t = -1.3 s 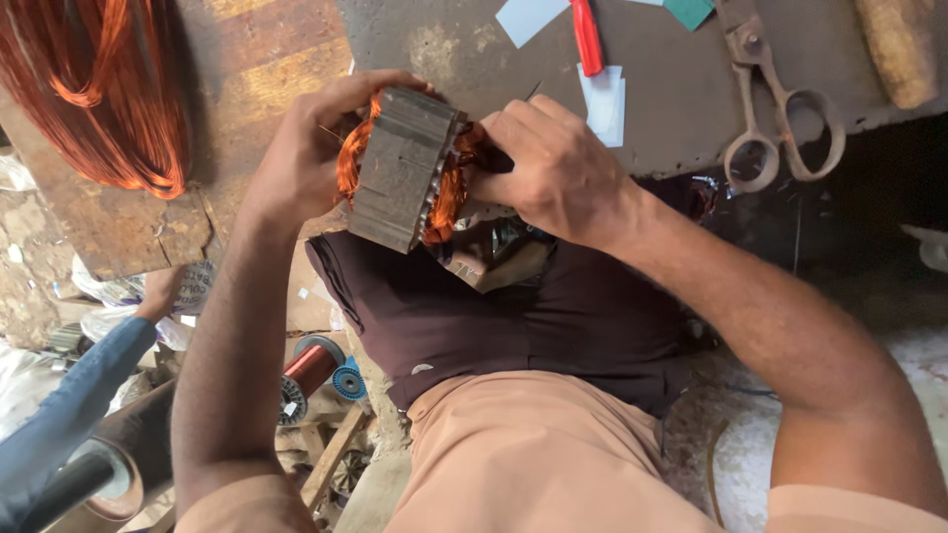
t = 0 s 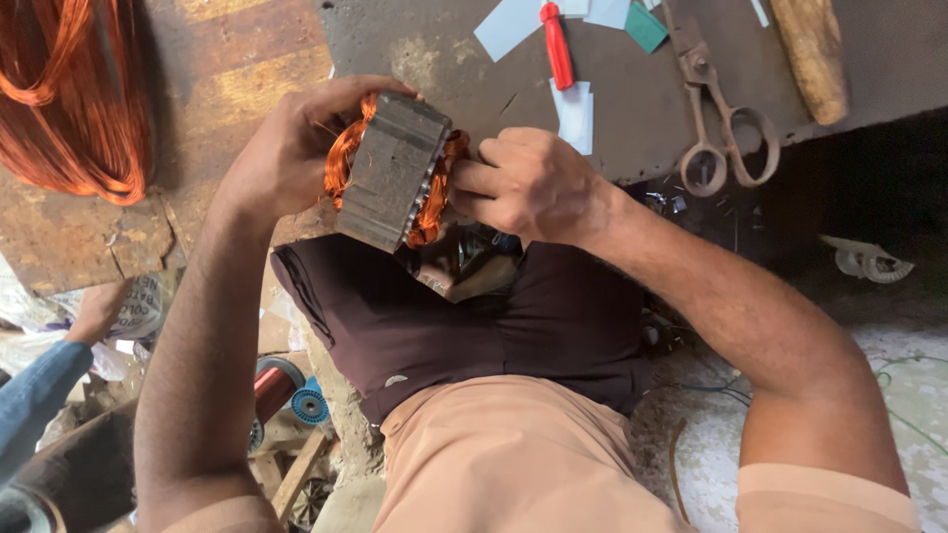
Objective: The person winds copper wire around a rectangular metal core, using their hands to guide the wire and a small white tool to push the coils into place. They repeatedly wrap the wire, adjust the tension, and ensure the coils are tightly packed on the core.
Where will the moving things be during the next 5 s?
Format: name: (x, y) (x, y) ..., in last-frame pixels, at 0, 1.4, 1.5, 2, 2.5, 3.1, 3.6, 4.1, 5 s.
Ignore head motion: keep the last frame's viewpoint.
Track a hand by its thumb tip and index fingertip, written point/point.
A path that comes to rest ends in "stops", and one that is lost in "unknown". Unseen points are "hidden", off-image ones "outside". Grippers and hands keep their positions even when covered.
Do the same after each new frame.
small white insulation strip: hidden (468, 285) (483, 290) (484, 313) (470, 199) (463, 195) (458, 191) (463, 190) hidden
left hand: (395, 158)/(404, 91) (461, 294)/(453, 258) (464, 293)/(467, 272) (481, 318)/(470, 304) (274, 240)/(280, 242) (318, 201)/(319, 196) (350, 168)/(344, 135) (407, 161)/(413, 107) (391, 163)/(394, 117)
right hand: (470, 203)/(469, 194) (496, 287)/(488, 272) (489, 303)/(489, 275) (496, 311)/(497, 303) (486, 219)/(492, 209) (469, 204)/(461, 189) (470, 206)/(468, 184) (469, 201)/(482, 195) (461, 192)/(469, 194)

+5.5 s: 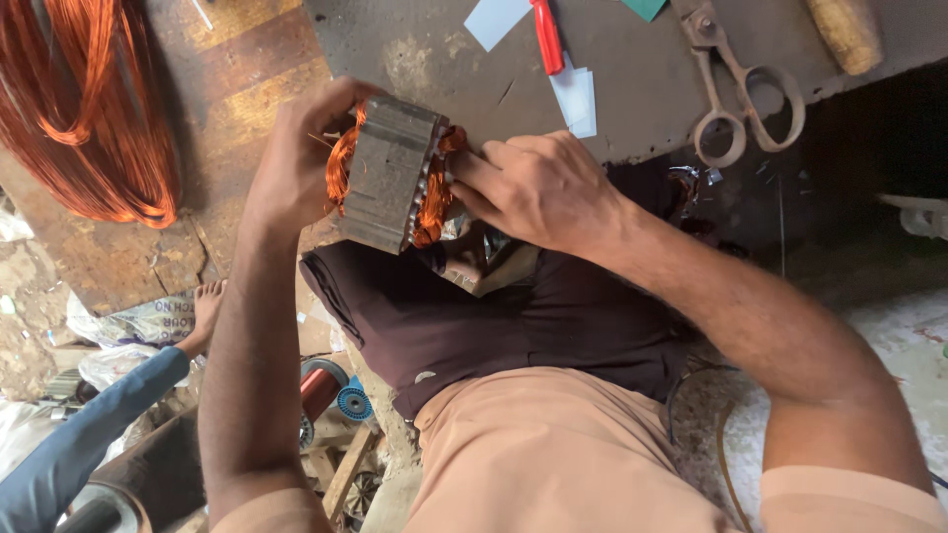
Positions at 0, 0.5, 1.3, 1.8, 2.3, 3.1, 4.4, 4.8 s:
metal stator core with copper coils: (390, 173) (386, 174) (377, 168) (382, 184) (392, 189) (397, 195) stops
left hand: (392, 146)/(385, 105) (386, 151)/(382, 119) (363, 154)/(367, 140) (373, 169)/(373, 125) (389, 174)/(392, 102) (383, 186)/(321, 114) (368, 174)/(382, 143) (377, 166)/(387, 143)
right hand: (464, 188)/(478, 173) (469, 189)/(462, 180) (478, 193)/(459, 173) (473, 208)/(466, 200) (477, 197)/(475, 195) (464, 172)/(472, 147) (448, 172)/(456, 150) (482, 227)/(469, 207)

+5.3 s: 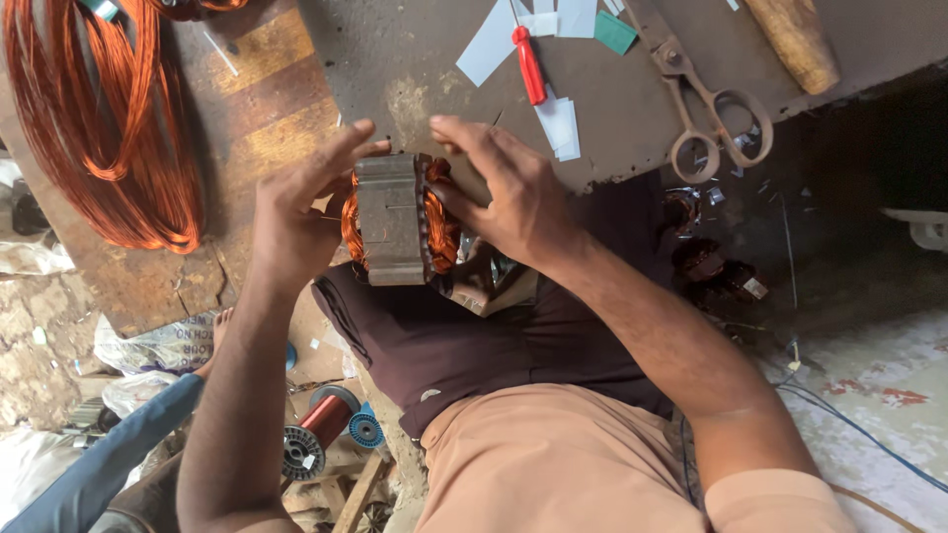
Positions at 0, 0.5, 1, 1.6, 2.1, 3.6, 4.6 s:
metal stator core with copper coils: (393, 219) (393, 220) (394, 220) (395, 221) (397, 222) (418, 209) (413, 214)
left hand: (376, 192)/(366, 123) (384, 202)/(376, 142) (382, 197)/(378, 140) (390, 192)/(380, 152) (370, 191)/(378, 146) (365, 172)/(363, 171) (401, 187)/(400, 213)
right hand: (435, 191)/(441, 126) (442, 197)/(431, 147) (440, 189)/(431, 137) (464, 185)/(469, 136) (469, 179)/(486, 181) (464, 225)/(490, 190) (462, 226)/(465, 216)

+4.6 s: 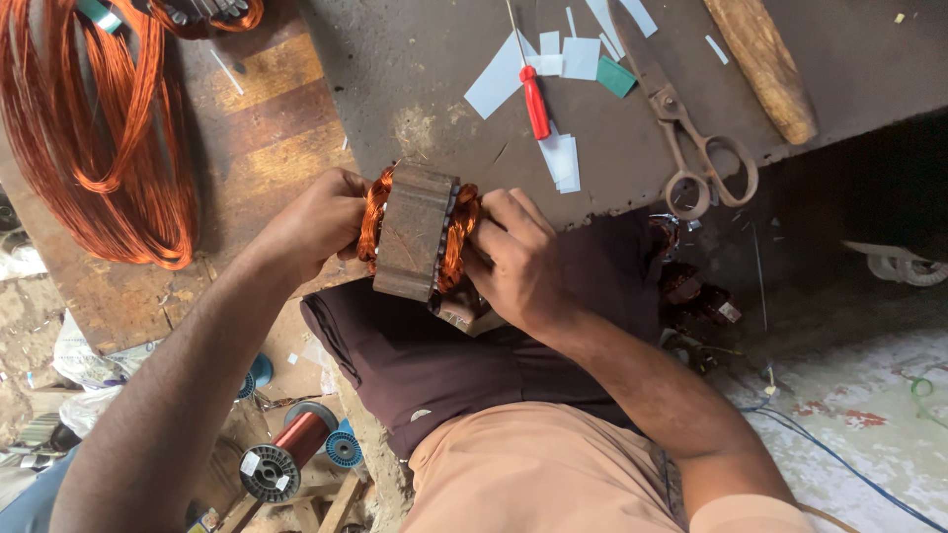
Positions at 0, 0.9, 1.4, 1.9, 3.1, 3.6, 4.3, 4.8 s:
left hand: (403, 206)/(401, 230) (398, 208)/(397, 230) (401, 206)/(398, 231) (394, 211)/(397, 230) (395, 235)/(409, 221) (398, 233)/(411, 206) (389, 234)/(403, 214) (368, 238)/(388, 197)
right hand: (463, 245)/(468, 236) (457, 261)/(467, 249) (461, 256)/(462, 235) (494, 261)/(493, 254) (470, 254)/(484, 242) (471, 250)/(483, 237) stops

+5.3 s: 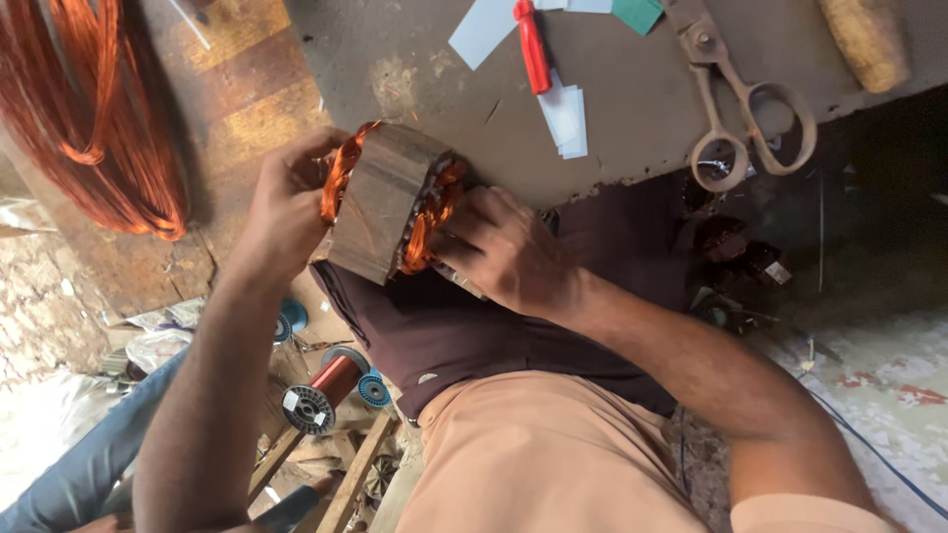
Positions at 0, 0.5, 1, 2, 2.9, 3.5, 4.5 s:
left hand: (367, 168)/(371, 147) (366, 170)/(368, 157) (372, 178)/(378, 155) (354, 198)/(365, 190) (349, 200)/(369, 168) (364, 185)/(371, 158) (366, 173)/(372, 138)
right hand: (450, 263)/(434, 243) (455, 256)/(445, 231) (458, 226)/(461, 213) (452, 216)/(479, 213) (440, 234)/(458, 224) (448, 231)/(451, 215) (435, 256)/(431, 236)

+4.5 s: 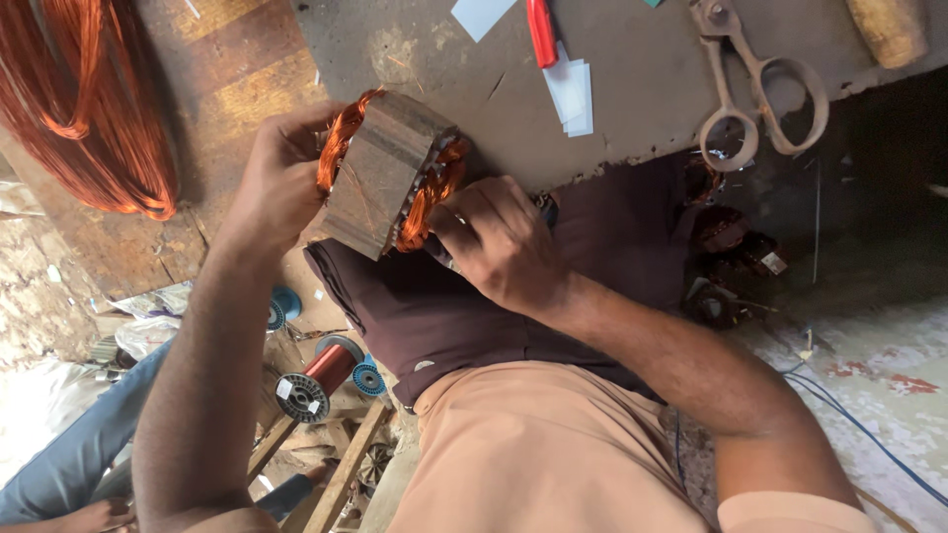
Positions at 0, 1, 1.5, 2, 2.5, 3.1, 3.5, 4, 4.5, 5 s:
small white insulation strip: hidden hidden hidden hidden (525, 120) (506, 272) (497, 298) (459, 215) (458, 202) hidden
left hand: (368, 150)/(375, 114) (368, 140)/(375, 114) (385, 148)/(397, 113) (382, 151)/(394, 113) (356, 123)/(358, 87) (488, 283)/(493, 257) (486, 301)/(489, 288) (228, 267)/(220, 263) (296, 226)/(287, 220) (308, 209)/(300, 206)
right hand: (438, 237)/(435, 216) (448, 235)/(440, 217) (449, 229)/(447, 226) (440, 224)/(442, 214) (514, 206)/(529, 146) (514, 290)/(512, 260) (509, 303)/(513, 290) (481, 228)/(491, 224) (466, 213)/(471, 205) (466, 217)/(476, 210)

